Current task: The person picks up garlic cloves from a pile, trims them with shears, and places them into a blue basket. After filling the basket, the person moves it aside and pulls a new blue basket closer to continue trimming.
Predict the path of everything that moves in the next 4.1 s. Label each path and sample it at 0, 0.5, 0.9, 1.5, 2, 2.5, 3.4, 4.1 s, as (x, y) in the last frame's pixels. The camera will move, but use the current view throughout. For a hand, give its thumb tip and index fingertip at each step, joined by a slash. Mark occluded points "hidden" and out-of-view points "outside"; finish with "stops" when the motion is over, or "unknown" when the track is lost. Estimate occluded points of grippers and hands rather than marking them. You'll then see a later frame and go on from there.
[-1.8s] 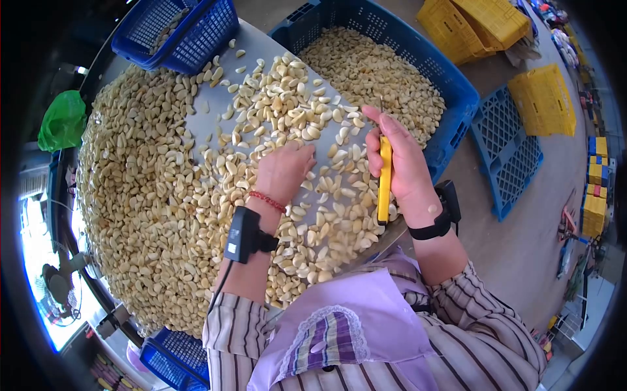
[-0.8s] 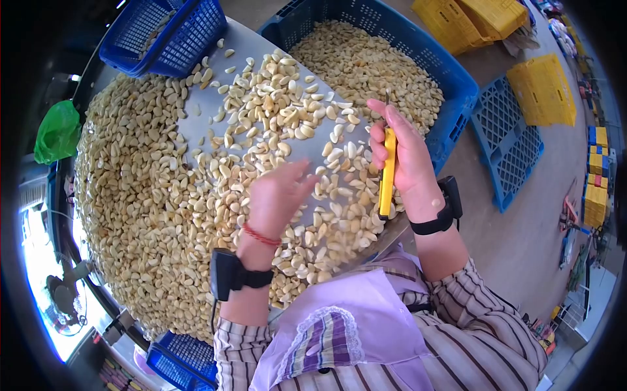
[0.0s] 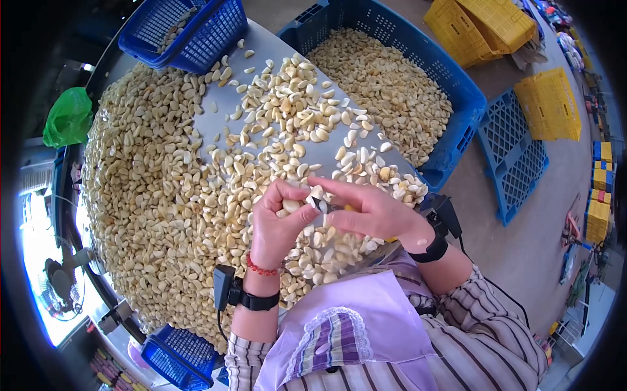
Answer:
yellow utility knife: (351, 209) (423, 174) (407, 179) (314, 178) (379, 138) (319, 223) (331, 221) (313, 237)
handful of garlic cloves: (291, 203) (300, 194) (307, 188) (186, 255) (201, 239) (220, 220) (153, 337) hidden
left hand: (317, 207)/(303, 197) (360, 167)/(362, 156) (304, 178)/(315, 174) (176, 262)/(168, 250) (212, 151)/(205, 145) (219, 209)/(217, 207) (151, 348)/(152, 347) (253, 234)/(234, 220)
right hand: (328, 217)/(311, 181) (428, 124)/(409, 107) (405, 129)/(386, 113) (266, 183)/(249, 180) (339, 107)/(349, 90) (287, 217)/(283, 187) (316, 171)/(288, 177) (294, 187)/(270, 215)

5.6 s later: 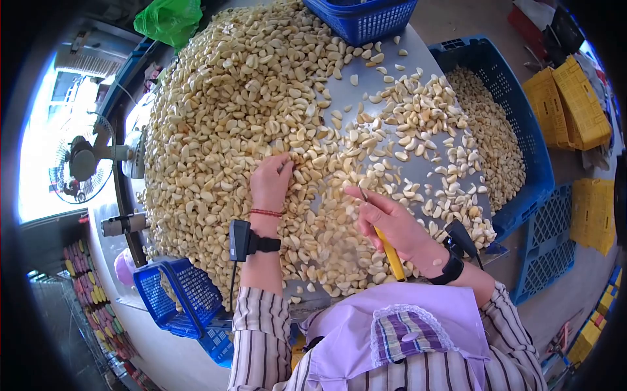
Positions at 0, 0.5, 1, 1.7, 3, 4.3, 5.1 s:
yellow utility knife: (383, 239) (377, 234) (391, 228) (377, 227) (384, 232) (436, 222) (384, 264)
left hand: (291, 162)/(283, 157) (319, 200)/(321, 198) (273, 146)/(272, 141) (344, 216)/(336, 210) (344, 217)/(336, 218) (309, 226)/(310, 219) (346, 248)/(334, 241)
right hand: (364, 206)/(349, 193) (351, 228)/(348, 190) (375, 194)/(363, 178) (351, 233)/(337, 200) (357, 242)/(356, 186) (443, 174)/(419, 165) (354, 256)/(340, 223)

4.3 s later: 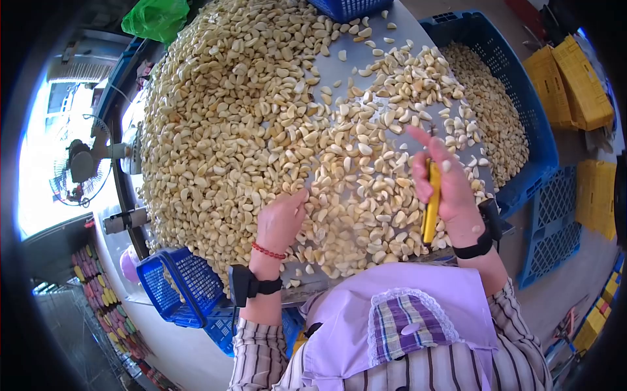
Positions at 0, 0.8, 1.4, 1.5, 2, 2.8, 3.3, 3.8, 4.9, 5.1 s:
yellow utility knife: (433, 193) (378, 239) (401, 218) (408, 213) (423, 196) (431, 197) (428, 197) (440, 189) (430, 194) (425, 205)
handful of garlic cloves: hidden hidden hidden hidden hidden hidden hidden (337, 116) (396, 169) (399, 175)
left hand: (302, 204)/(303, 197) (338, 224)/(326, 218) (309, 135)/(308, 131) (309, 144)/(313, 142) (320, 162)/(324, 156) (377, 153)/(369, 152) (375, 174)/(374, 166) (327, 94)/(336, 95) (391, 172)/(398, 163) (387, 179)/(391, 171)
right hand: (437, 141)/(412, 133) (344, 231)/(329, 197) (381, 181)/(367, 171) (387, 178)/(374, 166) (409, 154)/(401, 136) (423, 154)/(409, 144) (418, 157)/(406, 146) (437, 146)/(422, 139) (404, 192)/(409, 146) (399, 202)/(404, 152)

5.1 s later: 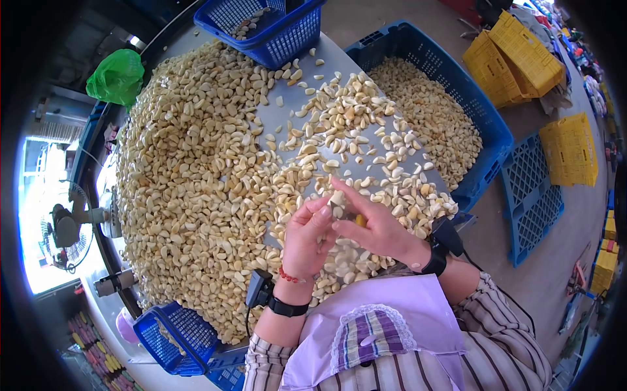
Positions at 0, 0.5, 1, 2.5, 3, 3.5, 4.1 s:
yellow utility knife: (363, 222) (401, 213) (375, 242) (366, 251) (310, 297) (281, 286) (331, 242)
handful of garlic cloves: (336, 201) (158, 316) hidden hidden hidden hidden hidden
peeled garlic clove: hidden hidden hidden hidden (205, 303) (259, 276) (148, 332)
left hand: (326, 208)/(329, 199) (152, 317)/(147, 307) (193, 287)/(184, 277) (169, 329)/(167, 329) (209, 313)/(206, 307) (254, 284)/(257, 278) (151, 337)/(149, 330)
right hand: (338, 225)/(335, 180) (403, 164)/(375, 161) (357, 202)/(342, 197) (334, 204)/(324, 200) (274, 279)/(264, 248) (261, 296)/(243, 266) (300, 215)/(286, 204)

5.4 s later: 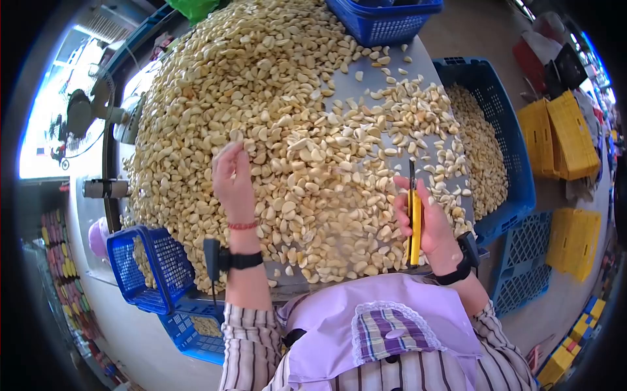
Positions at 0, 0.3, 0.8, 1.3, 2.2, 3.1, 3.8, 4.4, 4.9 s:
yellow utility knife: (414, 217) (397, 223) (389, 215) (382, 228) (374, 224) (389, 223) (374, 232) (380, 230) (378, 227)
peeled garlic clove: hidden hidden (331, 196) (354, 206) (313, 191) hidden hidden hidden hidden
left hand: (247, 155)/(245, 146) (312, 191)/(315, 185) (330, 198)/(328, 193) (345, 215)/(346, 201) (309, 196)/(308, 195) (324, 195)/(321, 192) (340, 230)/(330, 222) (291, 182)/(288, 184) (306, 180)/(300, 178)
right hand: (420, 181)/(395, 183) (395, 185)/(379, 182) (377, 215)/(373, 188) (367, 239)/(362, 193) (363, 229)/(360, 187) (379, 207)/(369, 185) (362, 238)/(347, 205) (367, 220)/(354, 194) (364, 218)/(353, 192)

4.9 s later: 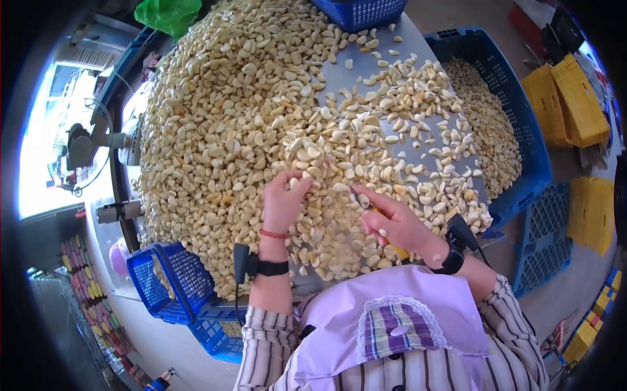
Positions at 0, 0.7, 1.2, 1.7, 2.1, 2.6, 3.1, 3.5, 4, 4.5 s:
yellow utility knife: (382, 223) (383, 227) (365, 237) (378, 223) (382, 225) (389, 224) (386, 225) (391, 222) (390, 224) (366, 229)
handful of garlic cloves: hidden (280, 218) (307, 234) (155, 287) hidden hidden hidden hidden hidden hidden
handful of garlic cloves: hidden hidden hidden hidden hidden hidden (248, 212) (236, 211) (242, 221) hidden
left hand: (306, 180)/(301, 179) (285, 214)/(283, 206) (304, 219)/(305, 224) (138, 277)/(142, 277) (257, 215)/(240, 204) (318, 219)/(316, 211) (258, 205)/(255, 195) (239, 207)/(244, 195) (232, 219)/(243, 217) (288, 220)/(283, 207)
right hand: (365, 216)/(353, 189) (367, 204)/(355, 186) (352, 246)/(339, 208) (362, 219)/(359, 183) (368, 207)/(361, 181) (375, 202)/(367, 183) (371, 200)/(360, 187) (375, 197)/(363, 186) (375, 198)/(363, 189) (346, 228)/(339, 204)

